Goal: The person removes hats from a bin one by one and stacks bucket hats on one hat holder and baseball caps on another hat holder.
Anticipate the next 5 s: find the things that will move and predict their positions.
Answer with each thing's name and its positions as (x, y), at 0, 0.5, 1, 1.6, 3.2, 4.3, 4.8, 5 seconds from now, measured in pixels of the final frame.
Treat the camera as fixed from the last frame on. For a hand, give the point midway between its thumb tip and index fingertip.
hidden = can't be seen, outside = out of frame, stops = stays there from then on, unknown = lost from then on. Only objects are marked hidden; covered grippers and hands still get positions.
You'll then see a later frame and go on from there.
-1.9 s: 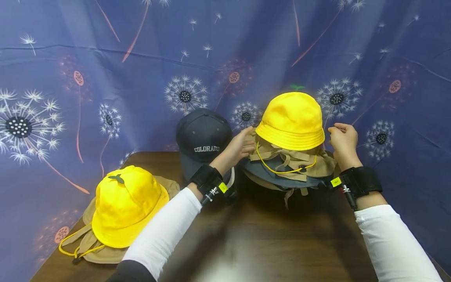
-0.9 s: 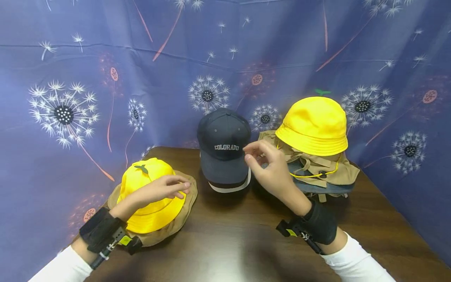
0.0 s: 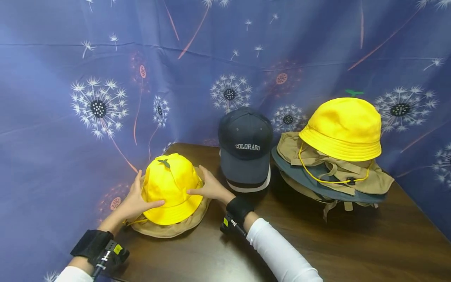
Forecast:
yellow bucket hat with green sprout: (171, 189) (171, 186) (170, 174) (175, 153) (180, 150) (189, 145) (183, 154) (182, 161)
left hand: (153, 186) (156, 183) (153, 171) (154, 164) unknown
right hand: (197, 179) (188, 177) (190, 167) (204, 163) (238, 142) (247, 144) (235, 153) (234, 149)

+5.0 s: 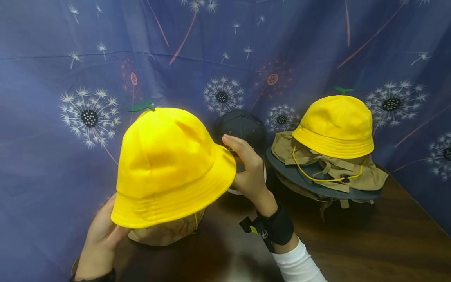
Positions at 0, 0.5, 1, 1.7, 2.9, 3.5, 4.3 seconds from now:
yellow bucket hat with green sprout: (171, 167) (182, 177) (183, 184) (185, 188) (190, 152) stops
right hand: (225, 152) (234, 147) (245, 142) (251, 152) (262, 145) (257, 145) (264, 138)

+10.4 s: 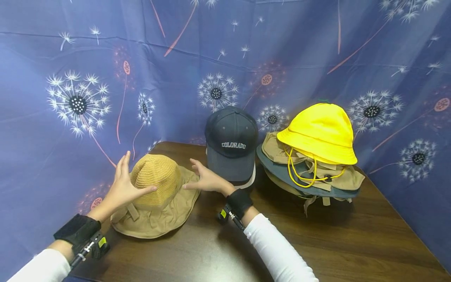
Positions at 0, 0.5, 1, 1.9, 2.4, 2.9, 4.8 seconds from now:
tan sun hat with knitted crown: (156, 193) (155, 194) (154, 195) (155, 192) (153, 196) (157, 180) (153, 174)
left hand: (143, 170) (136, 177) (136, 180) (133, 169) (132, 174) (101, 190) (103, 175)
right hand: (190, 173) (180, 177) (173, 176) (173, 172) (177, 177) (189, 173) unknown

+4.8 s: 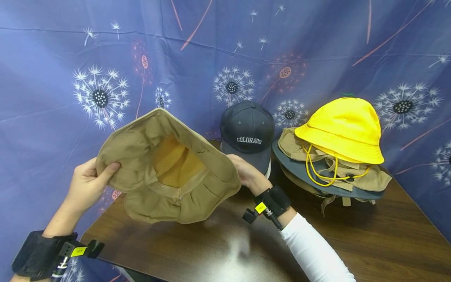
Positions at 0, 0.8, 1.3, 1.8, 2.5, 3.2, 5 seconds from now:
tan sun hat with knitted crown: (169, 168) (174, 185) (166, 186) (161, 176) (156, 161) (176, 166) (177, 160)
left hand: (122, 167) (125, 188) (119, 190) (116, 192) (116, 194) (117, 178) (108, 151)

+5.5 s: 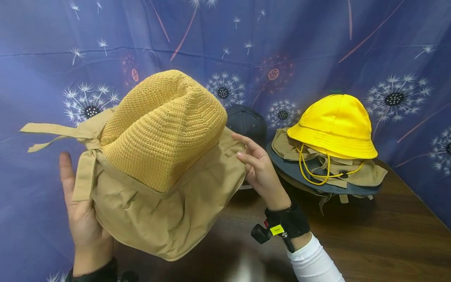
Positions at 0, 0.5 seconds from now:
tan sun hat with knitted crown: (163, 158) (234, 132)
left hand: (77, 166) (156, 140)
right hand: (240, 143) (304, 119)

